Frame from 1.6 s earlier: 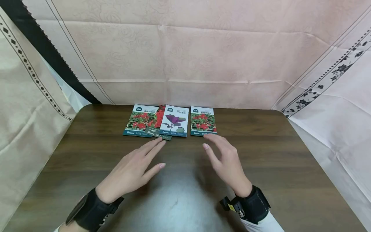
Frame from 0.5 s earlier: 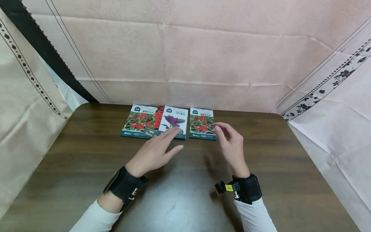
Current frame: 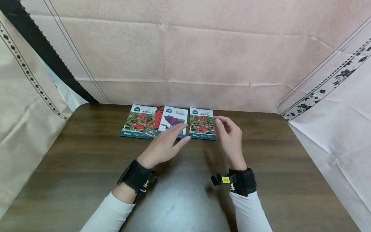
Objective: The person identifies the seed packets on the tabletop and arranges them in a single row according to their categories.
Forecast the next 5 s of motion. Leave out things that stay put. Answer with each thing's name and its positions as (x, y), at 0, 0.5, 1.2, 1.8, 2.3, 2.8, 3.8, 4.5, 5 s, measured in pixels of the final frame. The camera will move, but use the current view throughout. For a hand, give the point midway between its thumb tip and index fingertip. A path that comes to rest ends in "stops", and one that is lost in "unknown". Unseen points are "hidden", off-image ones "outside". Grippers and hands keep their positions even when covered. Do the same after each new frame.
red balsam seed packet with white header: (202, 123) (202, 123) (202, 123) (202, 123) (202, 123) (203, 123) (202, 128) (200, 129) (195, 134)
left hand: (187, 132) (194, 127) (189, 127) (188, 125) (188, 123) (189, 124) (191, 131) (188, 131) (183, 134)
right hand: (214, 119) (218, 114) (217, 122) (216, 123) (214, 122) (213, 123) (216, 126) (211, 129) (207, 134)

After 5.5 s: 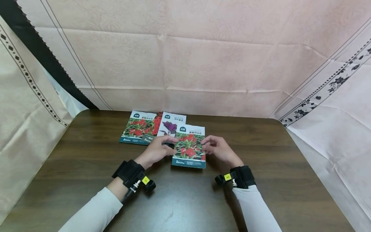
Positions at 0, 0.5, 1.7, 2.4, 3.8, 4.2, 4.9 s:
red balsam seed packet with white header: (190, 146) (185, 152) (166, 168) (151, 181) (133, 188) stops
left hand: (176, 146) (171, 153) (152, 169) (141, 181) (127, 188) stops
right hand: (201, 145) (197, 151) (178, 167) (164, 178) (143, 182) stops

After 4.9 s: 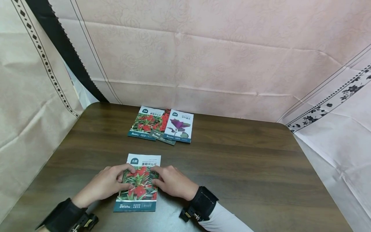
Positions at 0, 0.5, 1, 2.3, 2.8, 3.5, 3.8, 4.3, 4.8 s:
left hand: (134, 180) (134, 180) (140, 172) (158, 149) (159, 142) (160, 135) (162, 132) (165, 130) (166, 130)
right hand: (149, 176) (149, 176) (153, 174) (182, 151) (186, 144) (188, 139) (187, 137) (185, 138) (183, 139)

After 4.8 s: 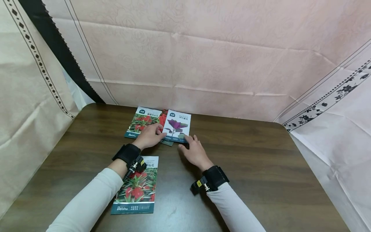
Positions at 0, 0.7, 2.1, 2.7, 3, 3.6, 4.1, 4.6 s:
purple leaf seed packet: (177, 126) (176, 127) (175, 127) (175, 130) (175, 134) (174, 141) (174, 143) (174, 146)
left hand: (164, 131) (163, 135) (164, 136) (162, 141) (162, 145) (160, 153) (157, 155) (154, 151)
right hand: (181, 140) (181, 141) (184, 140) (188, 137) (188, 136) (188, 137) (186, 142) (186, 143)

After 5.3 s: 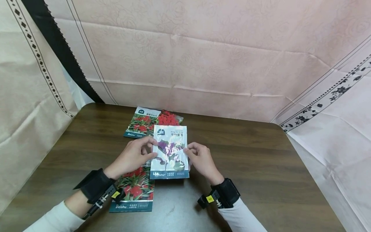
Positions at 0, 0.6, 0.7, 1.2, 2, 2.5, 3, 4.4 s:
purple leaf seed packet: (170, 151) (170, 161) (170, 163) (170, 172) (170, 180) stops
left hand: (156, 151) (157, 161) (157, 163) (158, 171) (158, 179) stops
right hand: (182, 150) (184, 162) (184, 164) (185, 172) (184, 180) stops

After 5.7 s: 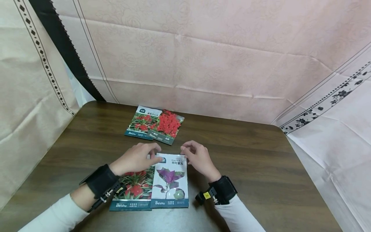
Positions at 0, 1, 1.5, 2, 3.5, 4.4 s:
left hand: (160, 156) (150, 131) (151, 129) (153, 128) (153, 132) (153, 133)
right hand: (180, 148) (175, 139) (175, 137) (174, 137) (172, 136) (179, 132)

